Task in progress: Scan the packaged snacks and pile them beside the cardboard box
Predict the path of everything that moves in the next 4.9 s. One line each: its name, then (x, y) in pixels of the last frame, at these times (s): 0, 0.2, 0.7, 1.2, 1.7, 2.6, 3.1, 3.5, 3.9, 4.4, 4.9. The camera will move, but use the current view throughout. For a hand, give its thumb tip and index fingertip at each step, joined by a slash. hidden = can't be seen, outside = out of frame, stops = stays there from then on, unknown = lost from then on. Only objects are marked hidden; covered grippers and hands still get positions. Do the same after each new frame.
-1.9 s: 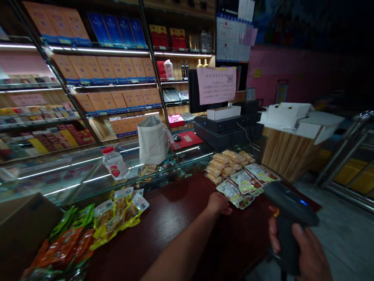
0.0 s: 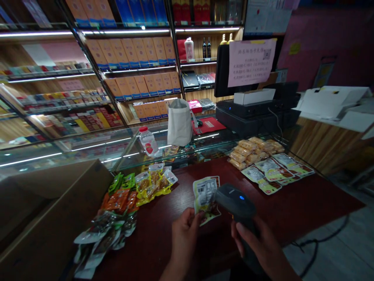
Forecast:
black handheld barcode scanner: (238, 213) (237, 215) (232, 215) (236, 213) (234, 214) (241, 215) (277, 201) (341, 215) (362, 224) (301, 203) (285, 208)
green and white snack pouch: (206, 200) (204, 199) (202, 197) (168, 214) (153, 222) (150, 219) (150, 215) stops
green and white snack pouch: (261, 180) (261, 180) (261, 180) (261, 180) (261, 180) (261, 180) (261, 180) (267, 176) (259, 185) (230, 195) (229, 197)
left hand: (203, 212)/(201, 220) (198, 212)/(197, 221) (196, 211)/(195, 221) (168, 227)/(163, 233) (153, 234)/(146, 235) (145, 237)/(155, 226) (194, 211)/(195, 206) (250, 187)/(254, 175) (242, 188)/(245, 189) (224, 197)/(211, 192) (218, 204)/(214, 202)
right hand: (234, 221)/(233, 232) (234, 223)/(233, 236) (232, 222)/(232, 239) (233, 221)/(230, 226) (232, 221)/(229, 222) (240, 221)/(236, 228) (275, 205)/(267, 207) (337, 215)/(318, 208) (359, 225)/(333, 215) (300, 204)/(286, 200) (282, 212)/(271, 210)

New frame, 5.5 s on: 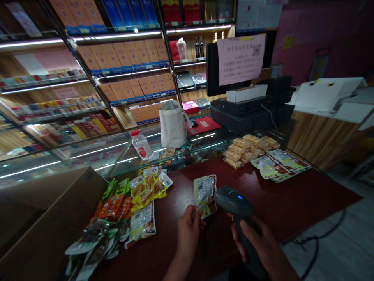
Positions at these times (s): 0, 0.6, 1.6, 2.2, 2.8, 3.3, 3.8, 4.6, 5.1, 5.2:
black handheld barcode scanner: (237, 214) (238, 217) (237, 220) (239, 219) (285, 194) (362, 197) (338, 189) (237, 197) (215, 209) (216, 211)
green and white snack pouch: (205, 196) (205, 198) (138, 227) (137, 228) hidden hidden hidden (136, 228) stops
green and white snack pouch: (269, 168) (269, 168) (269, 168) (269, 168) (269, 168) (268, 163) (262, 176) (190, 196) stops
left hand: (202, 209)/(201, 215) (202, 211)/(200, 217) (129, 251)/(130, 245) (127, 250)/(126, 248) (230, 198)/(224, 206) (264, 167)/(259, 172) (255, 178)/(247, 183) (190, 207)/(185, 215) (190, 208)/(187, 217) (189, 209)/(187, 218)
right hand: (238, 219)/(235, 234) (239, 224)/(235, 235) (237, 227)/(232, 232) (238, 226)/(236, 238) (286, 196)/(273, 197) (358, 200)/(333, 197) (335, 193)/(316, 190) (237, 203)/(235, 215) (213, 220)/(217, 229) (213, 222)/(217, 232)

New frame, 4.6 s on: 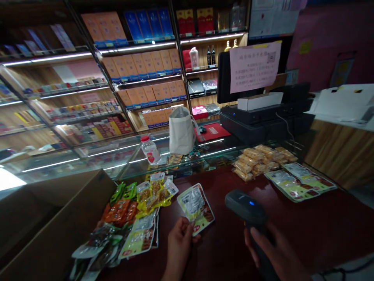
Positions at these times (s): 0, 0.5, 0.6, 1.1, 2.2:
black handheld barcode scanner: (249, 217) (223, 229) (224, 232) (238, 263) outside
green and white snack pouch: (196, 208) (195, 208) (195, 208) (203, 219) outside
left hand: (196, 221)/(190, 228) (195, 222)/(192, 232) (195, 223)/(192, 233) (200, 236)/(198, 244) outside
right hand: (248, 226)/(246, 237) (220, 242)/(225, 253) (220, 245)/(225, 256) outside outside

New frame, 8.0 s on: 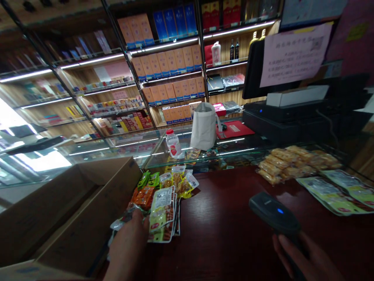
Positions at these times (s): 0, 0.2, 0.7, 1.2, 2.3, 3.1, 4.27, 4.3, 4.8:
black handheld barcode scanner: (278, 222) (306, 218) outside outside (255, 207) (256, 210) (275, 227) stops
green and white snack pouch: (330, 195) (330, 195) (330, 195) (326, 187) (223, 187) (225, 189) (200, 193) (193, 195) (160, 206)
left hand: (145, 217)/(142, 223) (194, 198)/(191, 202) (322, 199)/(317, 200) (324, 194)/(316, 191) (218, 204)/(221, 207) (218, 207)/(220, 212) (194, 211)/(192, 215) (188, 211)/(185, 215) (153, 214)/(145, 220)
right hand: (276, 233)/(272, 243) (305, 227)/(299, 240) outside outside (257, 215)/(253, 229) (256, 218)/(256, 237) (277, 240)/(273, 259) (278, 240)/(273, 258) (278, 239)/(271, 252)

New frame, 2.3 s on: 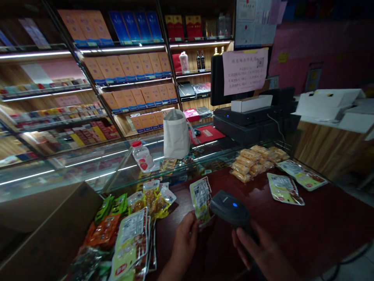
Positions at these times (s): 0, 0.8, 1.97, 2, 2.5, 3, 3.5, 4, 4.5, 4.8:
black handheld barcode scanner: (234, 217) (235, 220) (253, 233) (254, 232) (253, 231) (297, 213) (368, 231) (370, 230) (369, 233) outside
green and white snack pouch: (202, 201) (204, 202) (175, 216) (167, 221) (125, 245) (135, 232) stops
left hand: (199, 220)/(202, 223) (200, 224)/(202, 229) (171, 240)/(170, 244) (164, 243)/(161, 247) (119, 257)/(107, 270) (203, 233)/(202, 239) (281, 187)/(265, 185) (280, 193)/(267, 186) (283, 195)/(265, 180) (279, 205)/(277, 193)
right hand: (236, 227)/(235, 241) (235, 230)/(238, 249) (256, 247)/(255, 267) (257, 247)/(256, 266) (257, 245)/(253, 259) (299, 220)/(286, 224) (370, 234)/(344, 233) (371, 233)/(344, 229) (368, 236)/(341, 230) outside/(353, 239)

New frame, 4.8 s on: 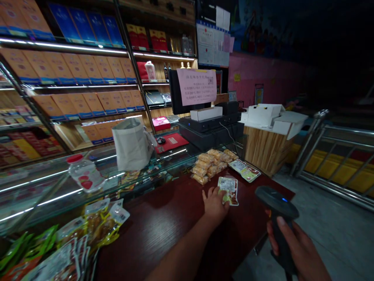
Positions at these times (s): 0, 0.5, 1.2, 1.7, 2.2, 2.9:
black handheld barcode scanner: (278, 212) (258, 212) (227, 223) (196, 249) (193, 267) (192, 272)
green and white snack pouch: (228, 190) (190, 235) (152, 239) (151, 233) stops
left hand: (228, 203)/(227, 193) (187, 247)/(177, 227) (151, 256)/(148, 248) (149, 253)/(151, 251) (149, 256)/(154, 251) (148, 255)/(150, 260)
right hand: (275, 217)/(268, 219) (254, 215)/(248, 214) (222, 232)/(222, 239) (192, 263)/(195, 278) outside outside

